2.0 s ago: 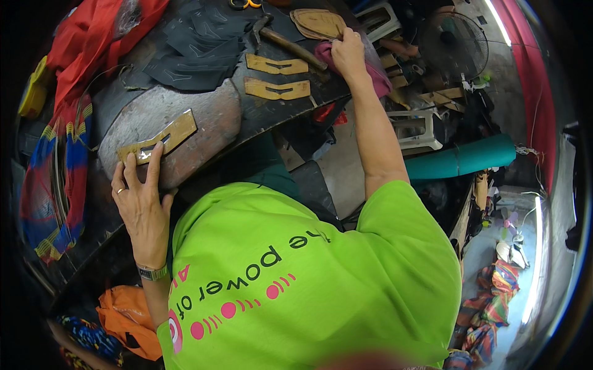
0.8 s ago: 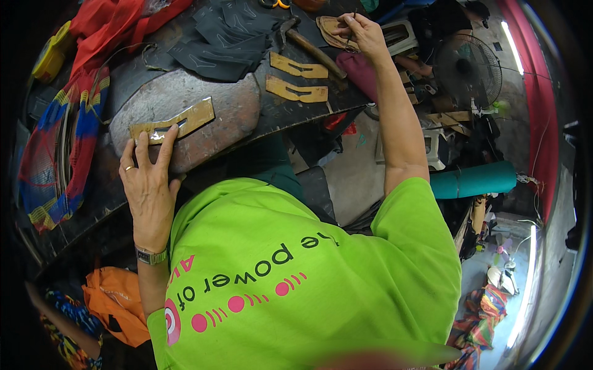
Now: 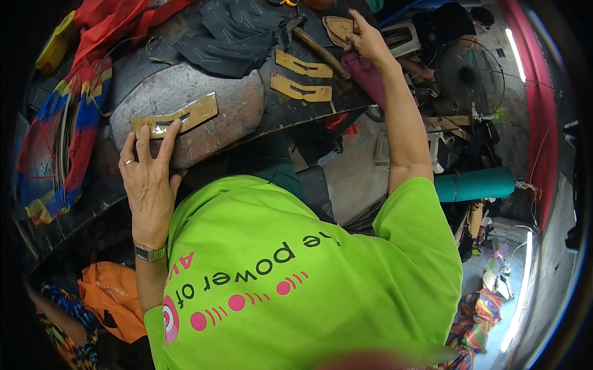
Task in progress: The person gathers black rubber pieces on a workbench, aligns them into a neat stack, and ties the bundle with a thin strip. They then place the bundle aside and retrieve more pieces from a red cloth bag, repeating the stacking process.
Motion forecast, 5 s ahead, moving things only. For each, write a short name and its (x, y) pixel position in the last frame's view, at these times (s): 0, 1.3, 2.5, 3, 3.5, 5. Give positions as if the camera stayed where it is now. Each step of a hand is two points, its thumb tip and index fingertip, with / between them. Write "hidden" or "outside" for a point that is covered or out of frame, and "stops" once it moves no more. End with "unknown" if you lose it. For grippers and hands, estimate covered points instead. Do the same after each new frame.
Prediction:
slotted cardboard template: (177, 117) (183, 117) (226, 128) (241, 120) (295, 90) (290, 68)
slotted cardboard template: (301, 91) (301, 91) (301, 91) (301, 91) (301, 91) (296, 65)
stack of black rubber pieces: hidden hidden (176, 109) (200, 87) (193, 89) (193, 89)
left hand: (169, 179)/(175, 122) (160, 137)/(154, 110) (157, 129)/(151, 107) (167, 96)/(167, 75) (187, 128)/(184, 113) (186, 125)/(183, 116)
right hand: (346, 33)/(346, 18) (211, 111)/(204, 88) (254, 109)/(252, 101) (282, 101)/(277, 94) (312, 102)/(316, 81) (304, 81)/(306, 68)

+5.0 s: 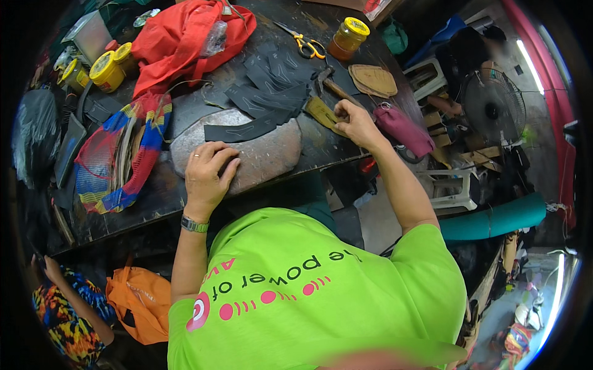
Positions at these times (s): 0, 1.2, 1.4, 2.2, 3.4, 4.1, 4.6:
stack of black rubber pieces: (243, 130) (240, 134) (239, 134) (242, 133) (230, 127) (233, 130) (239, 144)
left hand: (235, 160)/(233, 153) (225, 143)/(204, 115) (227, 142)/(198, 110) (226, 143)/(205, 115) (225, 146)/(195, 114) (217, 140)/(199, 118) (226, 144)/(224, 122)
right hand: (336, 127)/(337, 115) (265, 114)/(273, 91) (267, 115)/(273, 92) (265, 113)/(264, 90) (261, 125)/(250, 108) (261, 129)/(250, 114) (256, 133)/(249, 121)

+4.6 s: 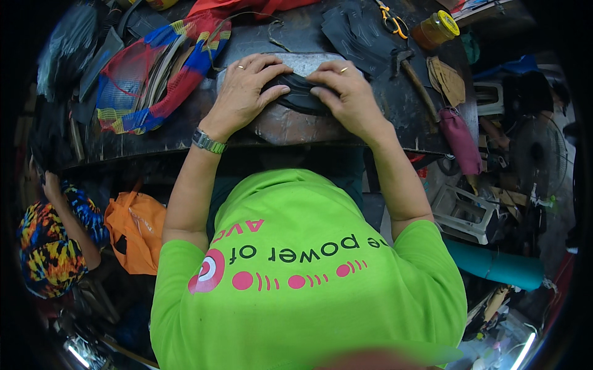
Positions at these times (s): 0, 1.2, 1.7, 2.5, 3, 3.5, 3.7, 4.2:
left hand: (283, 89)/(286, 66) (281, 107)/(287, 88) (280, 115)/(291, 99) (280, 118)/(289, 104) (281, 118)/(288, 105) (280, 117)/(289, 101) (283, 114)/(299, 81) (290, 112)/(293, 78)
right hand: (320, 88)/(316, 73) (345, 80)/(343, 71) (338, 100)/(334, 86) (339, 107)/(328, 94) (338, 103)/(333, 90) (336, 99)/(330, 80) (329, 94)/(323, 76) (364, 65)/(376, 46)

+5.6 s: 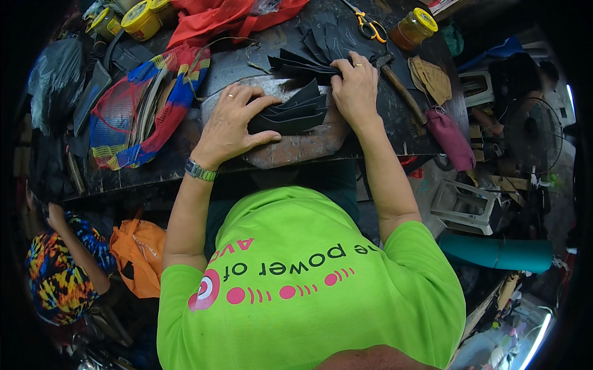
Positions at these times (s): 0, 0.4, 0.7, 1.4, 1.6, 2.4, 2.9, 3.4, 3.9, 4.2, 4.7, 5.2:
stack of black rubber pieces: hidden (290, 111) (291, 112) (280, 111) (279, 114) (276, 114) (289, 115) (284, 106) (302, 119) stops
bunch of black rubber pieces: (306, 65) (303, 62) (304, 49) (262, 129) hidden hidden hidden hidden hidden hidden hidden hidden
bunch of black rubber pieces: hidden hidden hidden (334, 52) (334, 52) (334, 52) (334, 52) (334, 52) (328, 45) (328, 45) (320, 48) (324, 43)
right hand: (337, 75)/(335, 63) (331, 76)/(328, 63) (335, 69)/(326, 50) (302, 126)/(285, 111) (304, 127)/(288, 102) (305, 130)/(293, 89) (305, 126)/(301, 90) (301, 126)/(297, 99) (338, 61)/(350, 43) (333, 64)/(348, 43) (335, 67)/(340, 53) (341, 68)/(340, 53)

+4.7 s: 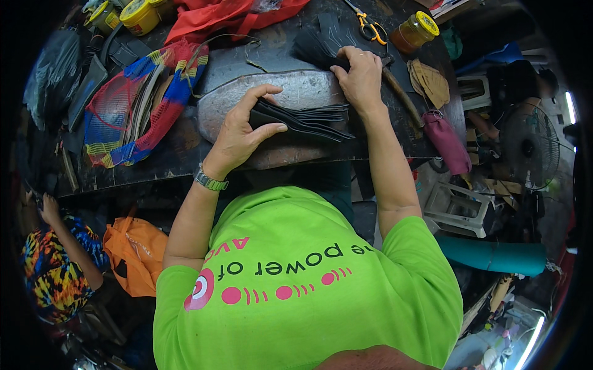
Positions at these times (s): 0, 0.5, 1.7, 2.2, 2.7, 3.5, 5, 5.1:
stack of black rubber pieces: (300, 120) (301, 121) (301, 121) (301, 121) (290, 113) (295, 123) (286, 118) (286, 118)
bunch of black rubber pieces: (320, 48) (324, 43) (322, 48) (310, 56) (289, 126) hidden hidden hidden
bunch of black rubber pieces: hidden hidden hidden hidden (333, 51) (333, 51) (318, 51) (316, 55)
left hand: (282, 130)/(277, 92) (284, 128)/(273, 79) (282, 129)/(278, 85) (281, 129)/(278, 85) (279, 124)/(276, 83) (281, 143)/(296, 94) (277, 141)/(287, 98) (276, 141)/(287, 98)
right hand: (334, 67)/(339, 54) (341, 69)/(340, 54) (336, 68)/(339, 46) (338, 69)/(332, 55) (326, 126)/(314, 108) (308, 128)/(297, 95) (338, 66)/(335, 55) (338, 68)/(332, 58)

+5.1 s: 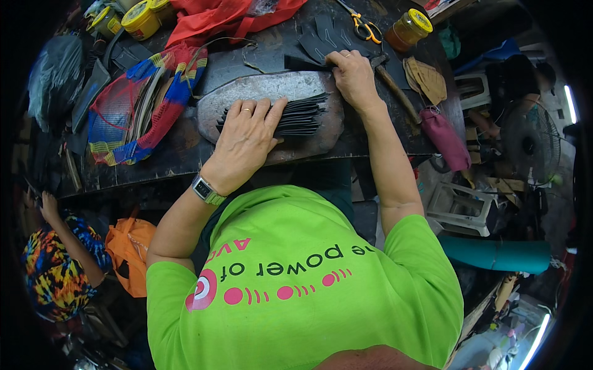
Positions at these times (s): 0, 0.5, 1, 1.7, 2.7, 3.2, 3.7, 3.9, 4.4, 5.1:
stack of black rubber pieces: (283, 117) (283, 116) (283, 115) (283, 115) (284, 104) (278, 105) (279, 104) (280, 104) (277, 107) (279, 121)
bunch of black rubber pieces: (311, 55) (319, 52) (319, 51) (312, 51) (328, 43) (270, 132) hidden hidden hidden hidden
right hand: (334, 68)/(328, 59) (333, 68)/(335, 54) (331, 66)/(336, 50) (332, 66)/(327, 54) (342, 71)/(341, 47) (308, 128)/(297, 120) (304, 110)/(321, 76) (355, 74)/(347, 53) (324, 81)/(317, 57) (287, 138)/(283, 94)

